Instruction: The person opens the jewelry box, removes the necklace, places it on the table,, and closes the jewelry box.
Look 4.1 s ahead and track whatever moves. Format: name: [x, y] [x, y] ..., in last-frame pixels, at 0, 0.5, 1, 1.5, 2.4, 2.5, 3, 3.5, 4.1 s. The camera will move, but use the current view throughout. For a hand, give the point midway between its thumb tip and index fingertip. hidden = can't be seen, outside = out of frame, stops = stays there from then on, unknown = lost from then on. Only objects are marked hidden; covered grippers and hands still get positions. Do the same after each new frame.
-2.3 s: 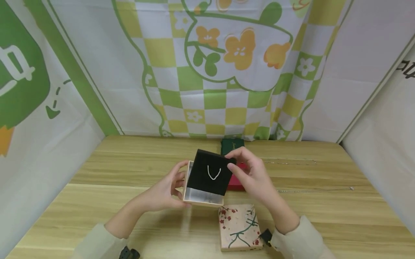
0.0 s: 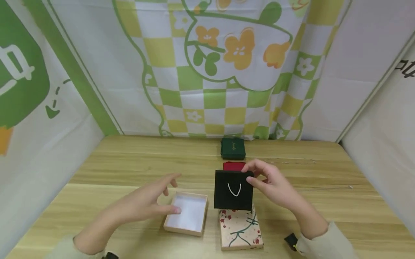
black foam insert pad: [233, 190] [229, 196] [225, 197] [222, 198] [223, 202] [222, 203] [219, 201] stops
thin silver chain necklace: [234, 191] [230, 197] [227, 197] [223, 197] [224, 195] [224, 197] [222, 193] stops
left hand: [178, 191] [212, 188] [210, 188] [209, 188] [209, 193] stops
right hand: [237, 174] [233, 179] [225, 197] [221, 200] [222, 195] [222, 196] [220, 194] [220, 192] [220, 191]

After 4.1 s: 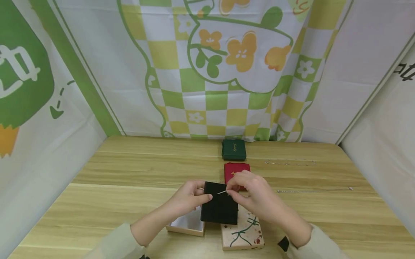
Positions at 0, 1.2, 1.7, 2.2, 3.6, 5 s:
thin silver chain necklace: [222, 192] [228, 189] [233, 186] [236, 184] [240, 174] [258, 161]
left hand: [208, 193] [207, 195] [208, 195] [209, 194] [204, 189] [196, 192]
right hand: [222, 191] [227, 180] [234, 175] [239, 171] [251, 152] [287, 130]

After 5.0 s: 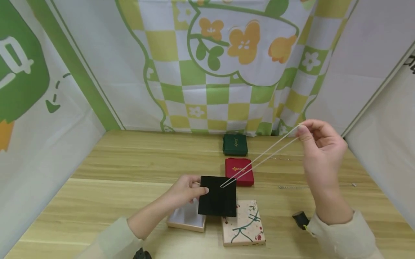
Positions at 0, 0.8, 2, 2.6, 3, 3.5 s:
black foam insert pad: [218, 196] [212, 194] [209, 194] [208, 196] stops
thin silver chain necklace: [261, 158] [280, 163] [308, 178] [320, 196] [323, 202] [323, 207]
right hand: [292, 126] [296, 131] [302, 159] [327, 168] [338, 173] [351, 183]

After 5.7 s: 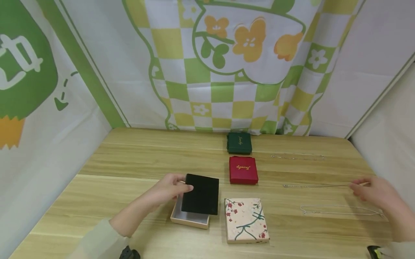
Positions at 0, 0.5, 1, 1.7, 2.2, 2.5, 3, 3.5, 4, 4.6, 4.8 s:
black foam insert pad: [200, 195] [191, 190] [182, 191] [179, 191] [178, 192] [180, 191] [182, 184] [198, 177] [206, 178] [212, 179] [211, 180]
peach jewelry box base: [188, 217] [188, 217] [188, 217] [195, 214] [195, 212] [194, 212] [207, 190] [220, 183] [229, 181] [234, 185] [232, 185]
left hand: [186, 185] [175, 183] [166, 179] [164, 179] [163, 180] [164, 179] [165, 176] [181, 168] [190, 169] [193, 172] [192, 173]

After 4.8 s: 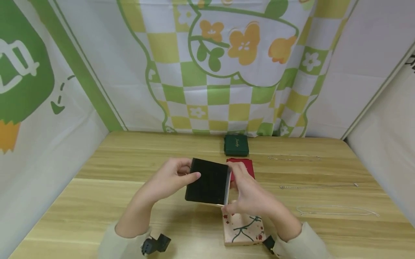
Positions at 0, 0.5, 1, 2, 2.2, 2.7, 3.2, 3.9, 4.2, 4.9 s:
peach jewelry box base: [226, 186] [227, 187] [209, 188] [212, 181] [213, 180] [214, 180] [213, 181] [210, 187] stops
left hand: [188, 175] [186, 174] [190, 176] [193, 173] [194, 177] [196, 182] [196, 186] [195, 167] stops

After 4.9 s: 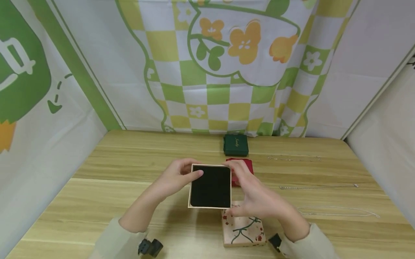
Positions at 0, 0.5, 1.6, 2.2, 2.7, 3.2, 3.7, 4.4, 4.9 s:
peach jewelry box base: [210, 187] [216, 181] [217, 183] [215, 182] [213, 185] [213, 183] [210, 182] [209, 183] [211, 187]
floral peach box lid: [243, 227] [243, 227] [243, 227] [243, 227] [243, 227] [240, 226] [249, 212] [256, 194] [246, 186]
left hand: [197, 168] [193, 175] [199, 182] [196, 182] [195, 184] [193, 181] [191, 180] [190, 182] [194, 184]
right hand: [218, 185] [224, 180] [226, 179] [234, 192] [229, 218] [228, 226] [237, 211] [246, 195] [239, 188]

